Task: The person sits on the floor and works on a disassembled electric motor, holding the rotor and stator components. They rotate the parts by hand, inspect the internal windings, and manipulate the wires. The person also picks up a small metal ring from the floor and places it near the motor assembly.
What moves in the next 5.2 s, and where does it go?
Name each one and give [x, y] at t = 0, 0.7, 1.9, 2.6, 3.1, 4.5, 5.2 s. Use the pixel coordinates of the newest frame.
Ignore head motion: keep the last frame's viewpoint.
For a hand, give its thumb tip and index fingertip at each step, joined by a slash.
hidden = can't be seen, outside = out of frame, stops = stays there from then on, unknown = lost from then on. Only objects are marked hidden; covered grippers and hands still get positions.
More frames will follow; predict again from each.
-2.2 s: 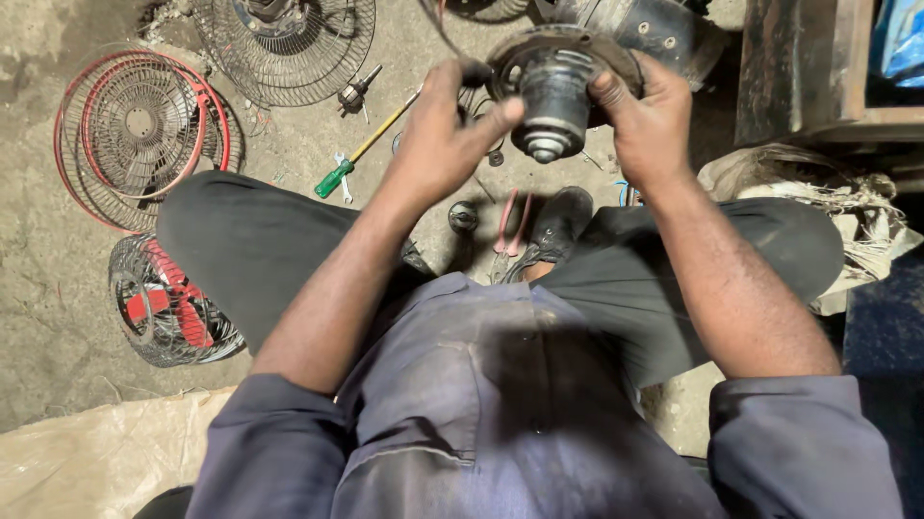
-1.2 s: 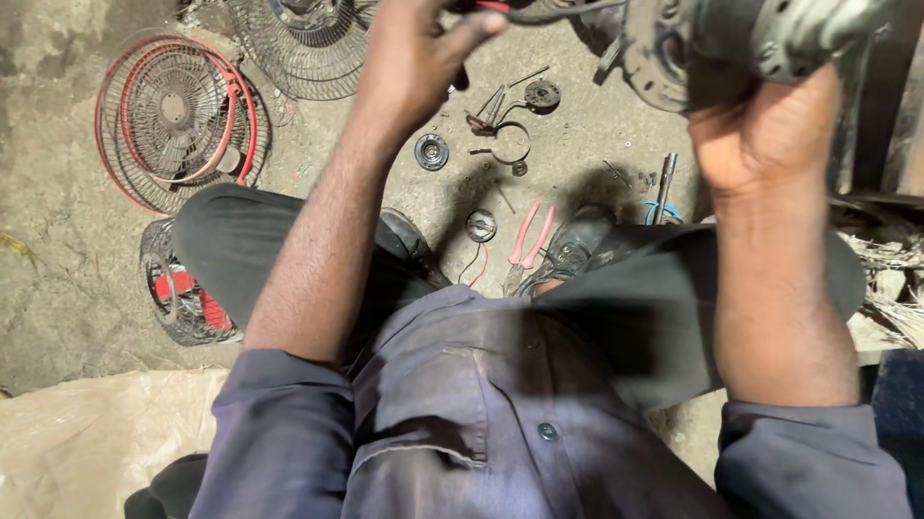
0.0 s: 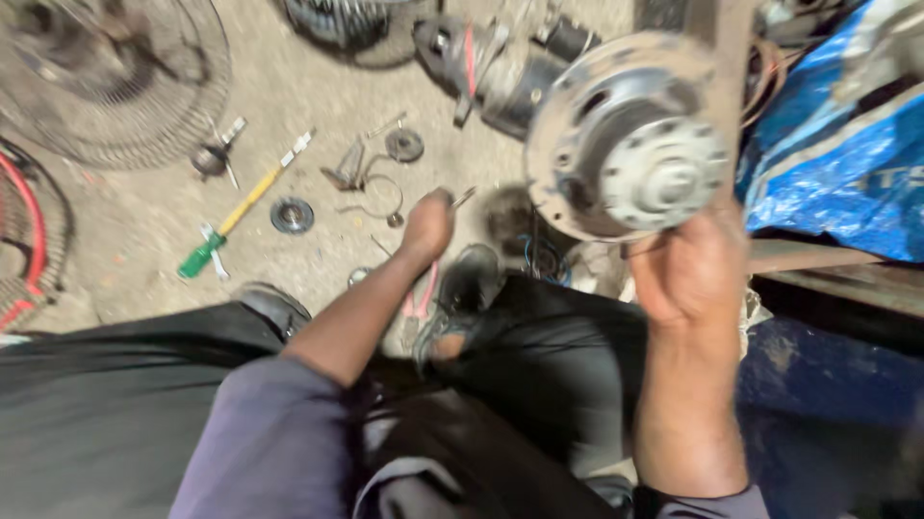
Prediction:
electric motor with round flange: [635, 144] [490, 267] [364, 350] [416, 422] [416, 425] [420, 410] [416, 422]
long thin bolt: [462, 199] [414, 342] hidden hidden hidden hidden hidden
left hand: [447, 206]/[448, 203] [362, 494]/[353, 517] [272, 341]/[301, 321] [387, 363]/[416, 354] [387, 374]/[406, 368] [397, 373]/[408, 377] [393, 382]/[410, 384]
right hand: [679, 186]/[679, 147] [547, 270]/[515, 246] outside [421, 466]/[398, 398] [421, 449]/[403, 388] [418, 424]/[403, 374] [419, 438]/[399, 388]

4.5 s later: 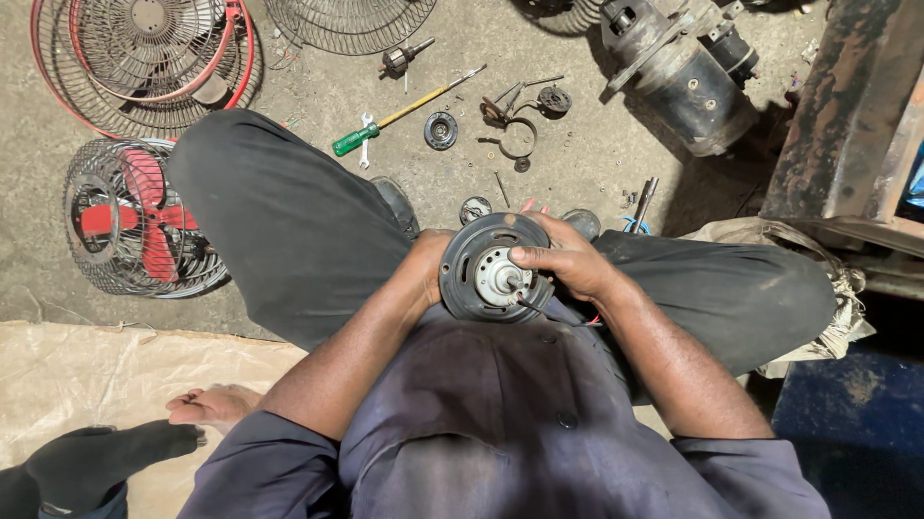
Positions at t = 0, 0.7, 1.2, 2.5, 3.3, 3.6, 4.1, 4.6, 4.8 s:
electric motor with round flange: [497, 268] [496, 271] [498, 277] [507, 273] [520, 264] [503, 209] [479, 146] [462, 143] [464, 140]
small metal nut: hidden hidden hidden hidden hidden hidden hidden [622, 119] [528, 148]
left hand: [479, 238]/[485, 248] [481, 236]/[489, 249] [480, 242]/[488, 256] [502, 281]/[507, 241] [514, 305]/[510, 243] [499, 231]/[471, 168] [487, 175]/[438, 124] [477, 172]/[413, 121] [479, 168]/[416, 111]
right hand: [514, 254]/[499, 224] [515, 261]/[496, 229] [513, 267]/[495, 239] [529, 267]/[511, 234] [536, 287]/[541, 255] [636, 168]/[625, 162] [593, 186]/[600, 178] [623, 124]/[624, 121] [529, 158]/[537, 147]

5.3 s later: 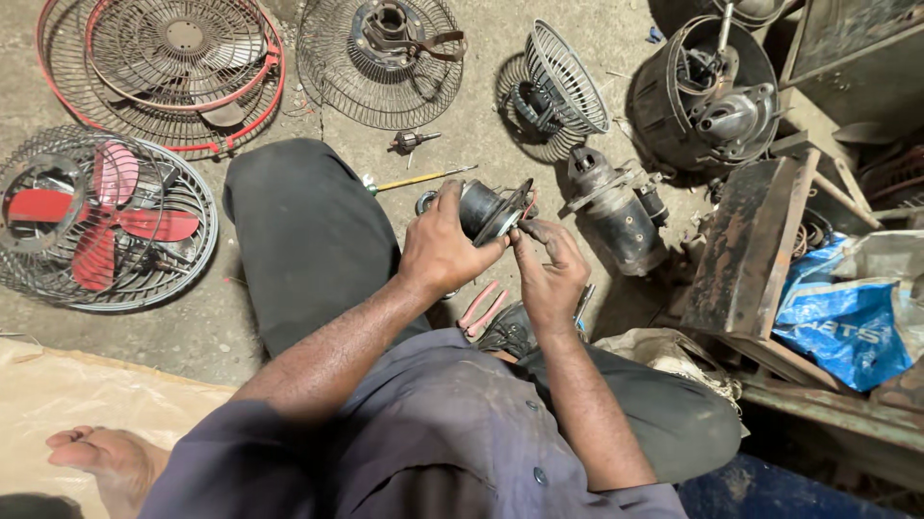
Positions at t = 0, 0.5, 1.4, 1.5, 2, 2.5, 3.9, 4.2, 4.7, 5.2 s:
electric motor with round flange: [488, 213] [490, 215] [492, 218] [496, 220] [492, 212] [495, 239] [535, 335] [519, 283] [526, 259] [526, 266]
left hand: [505, 240]/[457, 184] [504, 241]/[456, 176] [503, 248]/[461, 178] [505, 251]/[462, 181] [503, 246]/[460, 176] [501, 275]/[475, 193] [530, 379]/[541, 302] [530, 312]/[496, 245] [542, 302]/[493, 229] [544, 311]/[499, 233]
right hand: [517, 235]/[525, 225] [519, 227]/[529, 227] [534, 213]/[542, 209] [539, 213]/[546, 211] [519, 232]/[532, 223] [573, 247]/[573, 245] [553, 343]/[537, 295] [547, 342]/[554, 322] [541, 313]/[553, 308] [544, 313]/[520, 324]

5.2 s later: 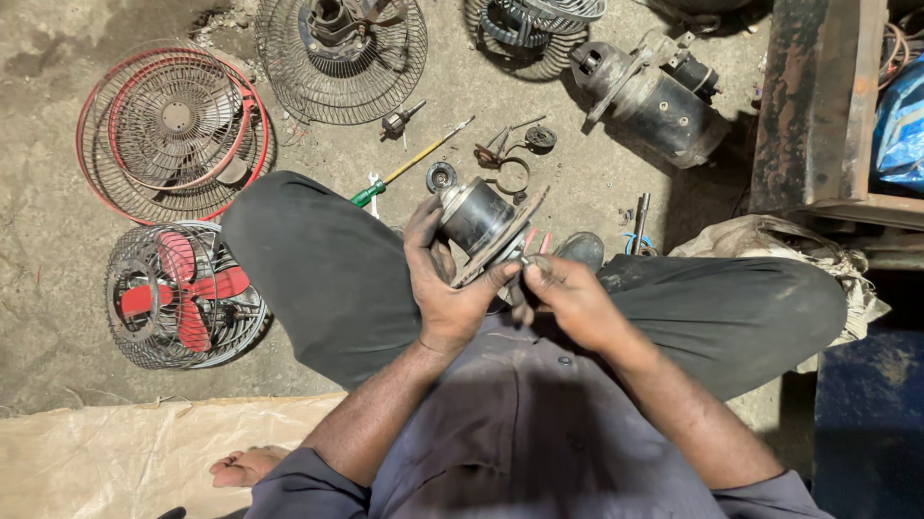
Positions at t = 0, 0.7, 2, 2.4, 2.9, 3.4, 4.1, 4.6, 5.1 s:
electric motor with round flange: [487, 228] [497, 241] [494, 304] [487, 301] [479, 297] [477, 294] [475, 293] [481, 294] [494, 296]
left hand: [516, 270]/[437, 209] [528, 281]/[451, 221] [475, 276]/[476, 269] [488, 305]/[474, 273] [462, 277]/[462, 267] [458, 273]/[459, 264] [455, 271]/[458, 264] [473, 283]/[464, 264] [489, 334]/[475, 264]
right hand: [527, 267]/[512, 285] [521, 273]/[516, 286] [535, 320]/[539, 312] [534, 311]/[540, 326] [543, 303]/[532, 283] [529, 290]/[536, 282] [524, 299]/[535, 285] [522, 279]/[542, 307] [538, 269]/[538, 294]

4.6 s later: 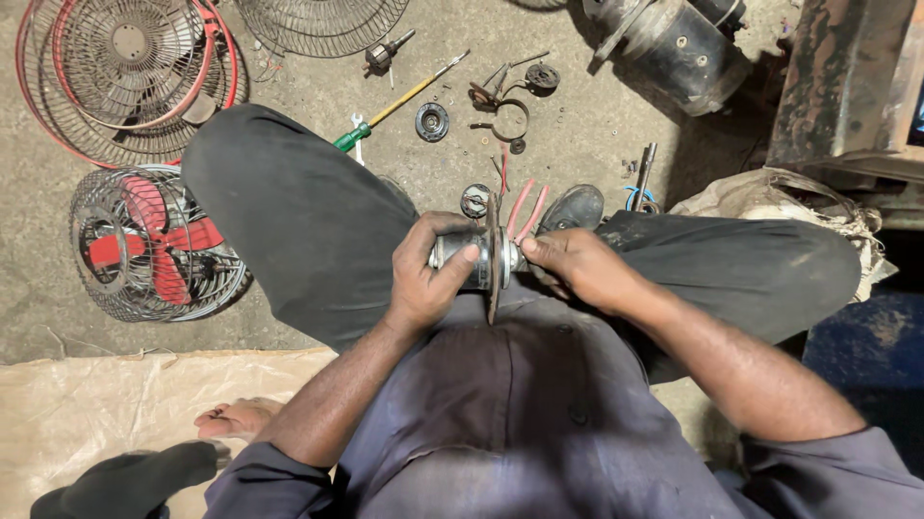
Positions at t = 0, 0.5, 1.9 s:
electric motor with round flange: [482, 259] [496, 262] [487, 204]
left hand: [474, 248]/[465, 227] [489, 303]/[477, 226] [479, 207]/[456, 182]
right hand: [527, 244]/[548, 273] [546, 234]/[544, 260] [481, 249]/[516, 153]

